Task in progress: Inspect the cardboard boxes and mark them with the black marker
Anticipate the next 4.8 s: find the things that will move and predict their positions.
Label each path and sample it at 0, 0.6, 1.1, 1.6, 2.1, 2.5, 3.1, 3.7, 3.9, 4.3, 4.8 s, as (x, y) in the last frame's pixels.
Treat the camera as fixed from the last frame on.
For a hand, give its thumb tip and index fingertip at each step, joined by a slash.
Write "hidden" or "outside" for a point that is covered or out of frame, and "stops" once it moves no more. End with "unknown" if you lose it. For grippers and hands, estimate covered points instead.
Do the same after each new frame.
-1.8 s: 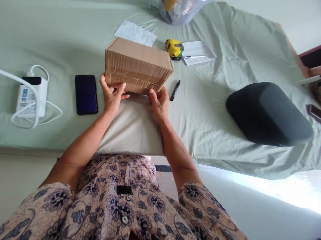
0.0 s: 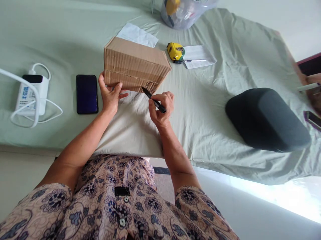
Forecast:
black marker: (154, 100) (157, 99) (169, 98) (178, 90) (173, 91) (172, 92) (181, 94) stops
black smartphone: (87, 94) (87, 94) (87, 94) (87, 94) (87, 94) (89, 94) (99, 103) (146, 101) (153, 105) (153, 104) (141, 104)
left hand: (124, 80)/(107, 71) (125, 81)/(106, 72) (124, 81)/(106, 72) (123, 86)/(113, 78) (94, 80)/(82, 65) (82, 81)/(74, 73) (90, 86)/(90, 82) (136, 82)/(132, 79) (145, 84)/(142, 81) (146, 85)/(143, 81) (129, 84)/(125, 80)
right hand: (149, 100)/(149, 100) (154, 98)/(153, 98) (167, 92)/(165, 98) (174, 90)/(174, 88) (166, 97)/(168, 92) (167, 96)/(171, 89) (164, 91)/(162, 98) (147, 134)/(143, 124) (149, 135)/(155, 129) (148, 131)/(152, 128) (149, 132)/(146, 124)

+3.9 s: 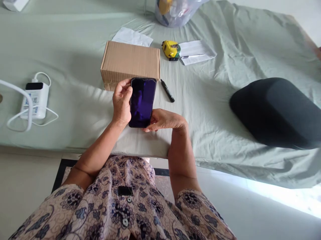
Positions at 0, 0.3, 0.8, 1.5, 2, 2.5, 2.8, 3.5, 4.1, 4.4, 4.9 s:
brown cardboard box: (130, 65) (130, 65) (130, 65) (130, 65) (130, 65) (135, 68) (138, 74) (138, 75) (141, 76) (137, 77) (126, 74)
black smartphone: (142, 103) (142, 102) (126, 102) (99, 101) (85, 100) stops
left hand: (132, 84)/(132, 81) (134, 84)/(133, 81) (118, 85)/(116, 81) unknown
right hand: (143, 134)/(150, 128) (143, 130)/(148, 127) (143, 131)/(141, 123) (151, 100)/(151, 100) (149, 96)/(155, 86) (146, 99)/(158, 83) (145, 99)/(166, 81) (160, 92)/(163, 82) (168, 86)/(171, 86) (153, 92)/(160, 87) (138, 101)/(140, 95)

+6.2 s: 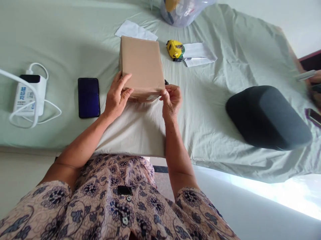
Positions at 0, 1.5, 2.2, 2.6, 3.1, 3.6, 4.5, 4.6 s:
brown cardboard box: (142, 69) (136, 61) (135, 67) (134, 66) (141, 65) (140, 66) (144, 79) (148, 78)
left hand: (131, 94)/(130, 76) (114, 80)/(115, 66) (140, 102)/(115, 67) (142, 104)/(117, 70) (145, 104)/(126, 76) (144, 100)/(125, 75) (126, 109)/(119, 66) (123, 105)/(117, 62)
right hand: (163, 91)/(161, 90) (146, 96)/(150, 91) (135, 104)/(136, 106) (143, 102)/(139, 91) (145, 99)/(143, 98) (143, 99)/(140, 98) (183, 83)/(178, 83) (185, 83)/(174, 89)

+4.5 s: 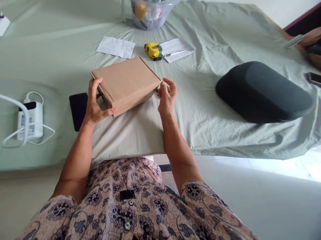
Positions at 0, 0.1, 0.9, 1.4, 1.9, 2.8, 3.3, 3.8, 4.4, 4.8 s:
brown cardboard box: (126, 85) (129, 84) (124, 85) (132, 74) (131, 63) (126, 80) (125, 78) (119, 84) (126, 79) (126, 79)
left hand: (114, 115)/(101, 80) (110, 112)/(98, 77) (96, 99)/(92, 77) (103, 97)/(95, 79) (102, 95)/(94, 79) (96, 94)/(90, 73) (97, 93)/(97, 82) (102, 92)/(98, 80) (133, 108)/(126, 92) (130, 107)/(124, 90)
right hand: (163, 80)/(160, 82) (164, 80)/(158, 87) (160, 81)/(149, 84) (150, 86)/(155, 72) (123, 108)/(127, 87) (161, 82)/(154, 88) (154, 84)/(150, 93) (137, 106)/(142, 79) (129, 102)/(132, 91) (147, 89)/(149, 79)

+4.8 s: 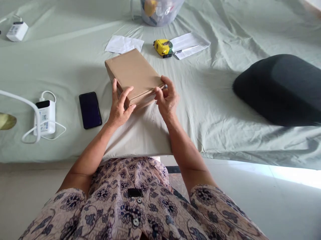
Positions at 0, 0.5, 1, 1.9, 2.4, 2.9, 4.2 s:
brown cardboard box: (134, 77) (128, 71) (129, 68) (135, 71) (134, 72) (132, 77) (140, 88)
left hand: (137, 106)/(132, 89) (124, 99)/(116, 82) (123, 96)/(114, 82) (124, 102)/(120, 98) (120, 94)/(116, 75) (111, 94)/(112, 79) (129, 109)/(126, 93)
right hand: (156, 87)/(158, 77) (154, 89)/(151, 90) (133, 104)/(136, 104) (142, 104)/(146, 107) (142, 106)/(146, 109) (146, 102)/(151, 82) (174, 81)/(169, 79)

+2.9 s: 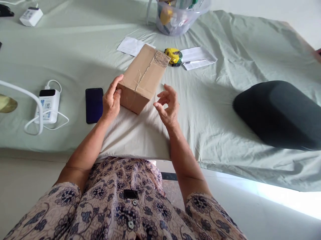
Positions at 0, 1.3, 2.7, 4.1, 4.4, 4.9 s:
brown cardboard box: (143, 79) (149, 90) (136, 78) (140, 73) (141, 74) (144, 75)
left hand: (120, 92)/(122, 77) (135, 109)/(134, 93) (118, 89)/(102, 67) (139, 96)/(140, 84) (135, 94)/(140, 83) (133, 92)/(131, 80)
right hand: (153, 105)/(159, 86) (183, 89)/(177, 86) (151, 108)/(154, 109) (146, 101)/(147, 87) (160, 95)/(159, 82) (153, 98)/(157, 83)

